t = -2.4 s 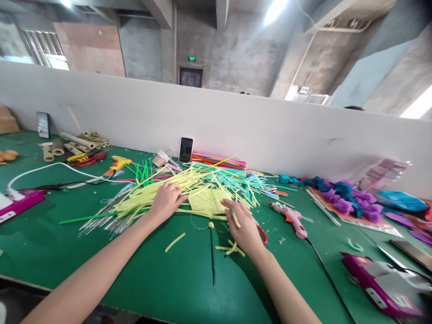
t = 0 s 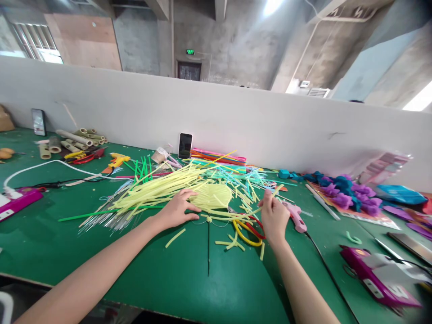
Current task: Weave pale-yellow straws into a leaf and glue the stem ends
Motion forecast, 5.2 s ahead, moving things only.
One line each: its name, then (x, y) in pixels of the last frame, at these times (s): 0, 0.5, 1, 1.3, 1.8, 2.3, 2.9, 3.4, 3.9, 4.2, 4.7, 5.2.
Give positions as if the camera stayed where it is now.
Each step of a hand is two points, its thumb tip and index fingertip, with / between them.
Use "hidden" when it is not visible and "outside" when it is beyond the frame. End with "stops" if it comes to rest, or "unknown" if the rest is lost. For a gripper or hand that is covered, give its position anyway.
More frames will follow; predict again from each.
pale-yellow fuzzy straw: (240, 215) (225, 214) (223, 214) (223, 214) (223, 214) (223, 214) (211, 216) (210, 216) (209, 216) stops
left hand: (199, 217)/(201, 212) (199, 210)/(196, 211) (202, 214)/(199, 214) (201, 216)/(197, 214) (201, 215)/(196, 215) (201, 211)/(197, 214) (200, 200)/(200, 200) (199, 202)/(195, 211) (205, 203)/(204, 207) (208, 207)/(207, 206) (210, 210)/(207, 209) (210, 206)/(207, 207)
right hand: (267, 191)/(259, 208) (240, 199)/(242, 207) (243, 197)/(243, 210) (246, 195)/(246, 209) (251, 194)/(249, 208) (250, 194)/(248, 208) (223, 207)/(225, 207) (224, 205)/(223, 204) (218, 208)/(216, 211) (214, 211)/(211, 212) (209, 212)/(207, 213) (218, 202)/(214, 203)

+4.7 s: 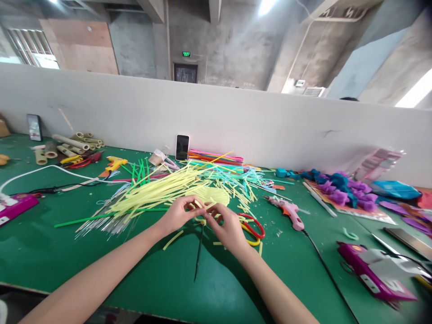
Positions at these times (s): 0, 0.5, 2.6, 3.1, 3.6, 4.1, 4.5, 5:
woven pale-yellow leaf on wire frame with green stem: (211, 198) (211, 200) (209, 188) (208, 194) (206, 194) (207, 195) stops
pale-yellow fuzzy straw: (204, 213) (204, 216) (212, 195) (208, 209) (207, 210) (205, 211) (206, 214) (206, 215)
left hand: (207, 211)/(205, 210) (207, 207)/(205, 208) (183, 187)/(181, 189) (193, 201)/(197, 200) (202, 216)/(206, 211) (193, 208)/(190, 208) (193, 204)/(193, 208) (194, 209)/(192, 207)
right hand: (206, 213)/(205, 214) (215, 203)/(211, 204) (244, 199)/(247, 194) (228, 204)/(226, 203) (212, 212)/(214, 206) (218, 212)/(221, 204) (220, 211)/(222, 206) (222, 207)/(225, 201)

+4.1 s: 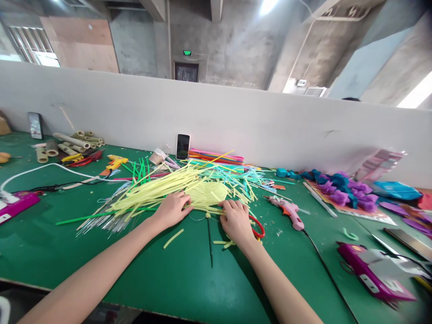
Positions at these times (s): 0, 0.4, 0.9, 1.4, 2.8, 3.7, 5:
woven pale-yellow leaf on wire frame with green stem: (207, 194) (208, 196) (208, 197) (208, 190) (199, 184) (201, 183) (193, 210)
left hand: (194, 207)/(191, 207) (194, 202)/(193, 207) (194, 208)/(192, 206) (190, 192)/(187, 189) (185, 187)/(191, 183) (189, 198)/(194, 185) (193, 196)/(198, 194)
right hand: (219, 211)/(221, 204) (220, 210)/(222, 205) (222, 206)/(225, 200) (225, 205)/(228, 193) (224, 203)/(227, 195) (222, 205)/(221, 203) (221, 213)/(219, 214)

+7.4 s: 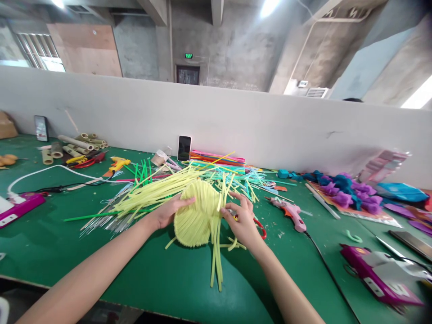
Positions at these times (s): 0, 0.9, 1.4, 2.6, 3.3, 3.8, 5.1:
woven pale-yellow leaf on wire frame with green stem: (197, 213) (198, 215) (199, 221) (195, 197) stops
left hand: (197, 200)/(202, 194) (198, 202)/(201, 197) (199, 207)/(203, 201) (187, 188)/(192, 183) (188, 188)/(193, 183) (186, 186)/(192, 184) (184, 185)/(191, 183)
right hand: (222, 208)/(222, 213) (229, 203)/(232, 201) (226, 203)/(225, 208) (217, 209)/(216, 216) (216, 208)/(214, 214) (213, 213)/(215, 216) (218, 209)/(213, 215)

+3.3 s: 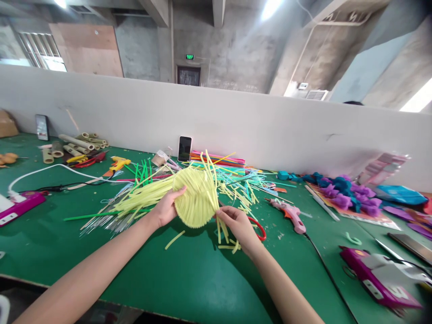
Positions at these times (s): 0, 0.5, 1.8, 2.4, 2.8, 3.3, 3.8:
right hand: (216, 209)/(214, 215) (213, 214)/(215, 217) (218, 210)/(213, 216) (213, 216)/(219, 222) (211, 219)/(217, 220) (216, 210)/(217, 225) (226, 208)/(220, 201)

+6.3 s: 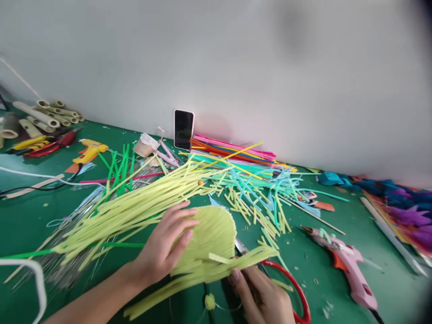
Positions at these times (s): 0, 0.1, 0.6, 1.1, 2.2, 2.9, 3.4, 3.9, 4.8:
woven pale-yellow leaf on wire frame with green stem: (206, 241) (204, 243) (192, 242) (210, 230) (221, 218) (219, 221) stops
pale-yellow fuzzy straw: hidden hidden hidden (151, 199) (316, 272) (313, 272) (309, 288) (282, 298) (245, 270)
left hand: (188, 232)/(200, 225) (187, 228)/(195, 219) (159, 213)/(159, 213) (152, 205)/(153, 204) (184, 243)/(192, 239) (186, 249)/(189, 246) (190, 260)/(193, 246) (192, 258)/(194, 238) (182, 238)/(185, 239)

